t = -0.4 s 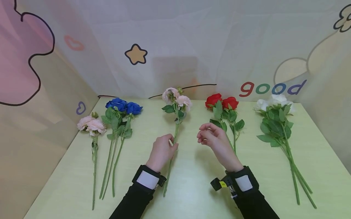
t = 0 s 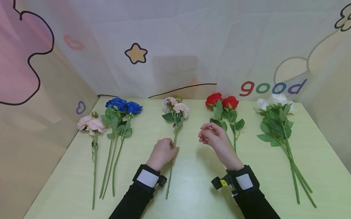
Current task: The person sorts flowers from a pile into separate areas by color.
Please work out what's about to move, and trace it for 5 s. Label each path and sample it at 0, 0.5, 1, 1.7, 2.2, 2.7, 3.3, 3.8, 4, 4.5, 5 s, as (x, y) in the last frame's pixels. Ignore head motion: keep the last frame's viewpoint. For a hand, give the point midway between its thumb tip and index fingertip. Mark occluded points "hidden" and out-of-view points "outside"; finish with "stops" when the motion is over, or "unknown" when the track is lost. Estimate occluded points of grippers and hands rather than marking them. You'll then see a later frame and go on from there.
pink peony stem with green leaves: (176, 131) (177, 131) (177, 131) (183, 131) stops
left hand: (179, 146) (177, 147) (178, 151) (184, 150) (186, 148) (183, 146) (178, 140) (157, 139) (146, 141) (119, 145) (117, 150)
right hand: (202, 128) (204, 127) (204, 126) (205, 126) (205, 126) (204, 127) (199, 132) (184, 134) (175, 136) (157, 142) (151, 147)

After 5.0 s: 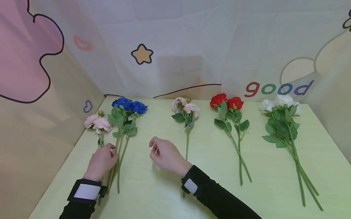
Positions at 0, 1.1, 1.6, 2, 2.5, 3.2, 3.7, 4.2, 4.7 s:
blue rose with leafy stem: (120, 123) (122, 123) (122, 120) (125, 114) (141, 111) (151, 123) (150, 125) (150, 125) (154, 124)
left hand: (123, 149) (130, 145) (130, 147) (134, 144) (147, 141) (153, 145) (150, 145) (151, 146) (154, 144)
right hand: (156, 146) (157, 146) (159, 147) (165, 143) (182, 139) (184, 140) (185, 146) (187, 150) (188, 151)

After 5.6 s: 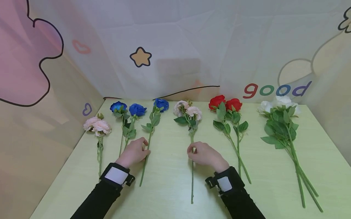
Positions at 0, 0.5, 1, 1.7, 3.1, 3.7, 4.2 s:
blue rose with thin stem: (123, 127) (123, 127) (123, 127) (123, 127) (125, 126) (126, 124) (130, 114)
left hand: (154, 146) (144, 143) (127, 147) (127, 159) (131, 152) (132, 150) (135, 148)
right hand: (190, 151) (185, 142) (176, 139) (168, 146) stops

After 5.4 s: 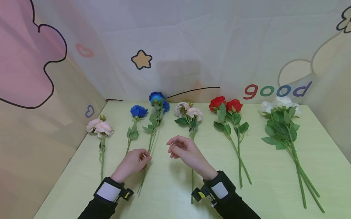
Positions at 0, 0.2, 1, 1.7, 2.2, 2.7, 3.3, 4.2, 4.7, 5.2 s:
blue rose with thin stem: (157, 121) (154, 123) (152, 126) stops
blue rose with curved stem: (133, 131) (133, 131) (133, 131) (133, 131) (133, 131) (132, 132) (127, 134) (141, 121) (154, 119) (156, 126)
left hand: (155, 156) (156, 159) (153, 155) (154, 151) (134, 152) (132, 155) (131, 157) (144, 147) (157, 146) (158, 147)
right hand: (172, 144) (172, 143) (172, 145) (164, 150) (154, 157) (154, 158) (153, 158) (170, 147) (170, 150) (170, 152)

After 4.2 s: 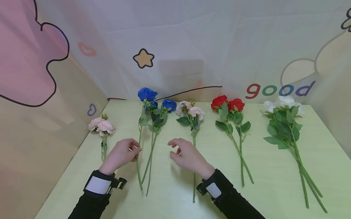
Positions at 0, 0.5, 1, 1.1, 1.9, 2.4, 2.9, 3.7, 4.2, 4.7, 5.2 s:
blue rose with curved stem: (143, 120) (156, 118) (157, 125) (157, 125) (155, 126) (153, 126) (150, 126) stops
left hand: (146, 146) (159, 145) (160, 146) (159, 144) (157, 150) (154, 151) (152, 151) (150, 150) (150, 149) (145, 144) (136, 145)
right hand: (172, 146) (172, 149) (172, 151) (171, 151) (172, 152) (172, 153) (173, 152) (190, 149) (193, 149) (186, 146) (176, 142)

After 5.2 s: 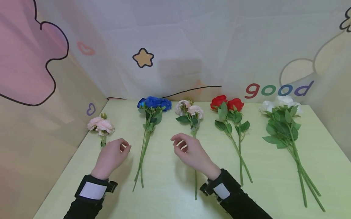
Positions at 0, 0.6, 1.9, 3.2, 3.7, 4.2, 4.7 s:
pink peony stem with bud: (103, 141) (103, 141) (105, 144) (114, 130) (136, 118) (156, 118) (180, 119)
left hand: (135, 144) (118, 148) (115, 160) (126, 148) (144, 140) (162, 139) (181, 142)
right hand: (175, 142) (166, 144) (156, 154) (166, 148) (182, 139) (198, 131) (206, 127)

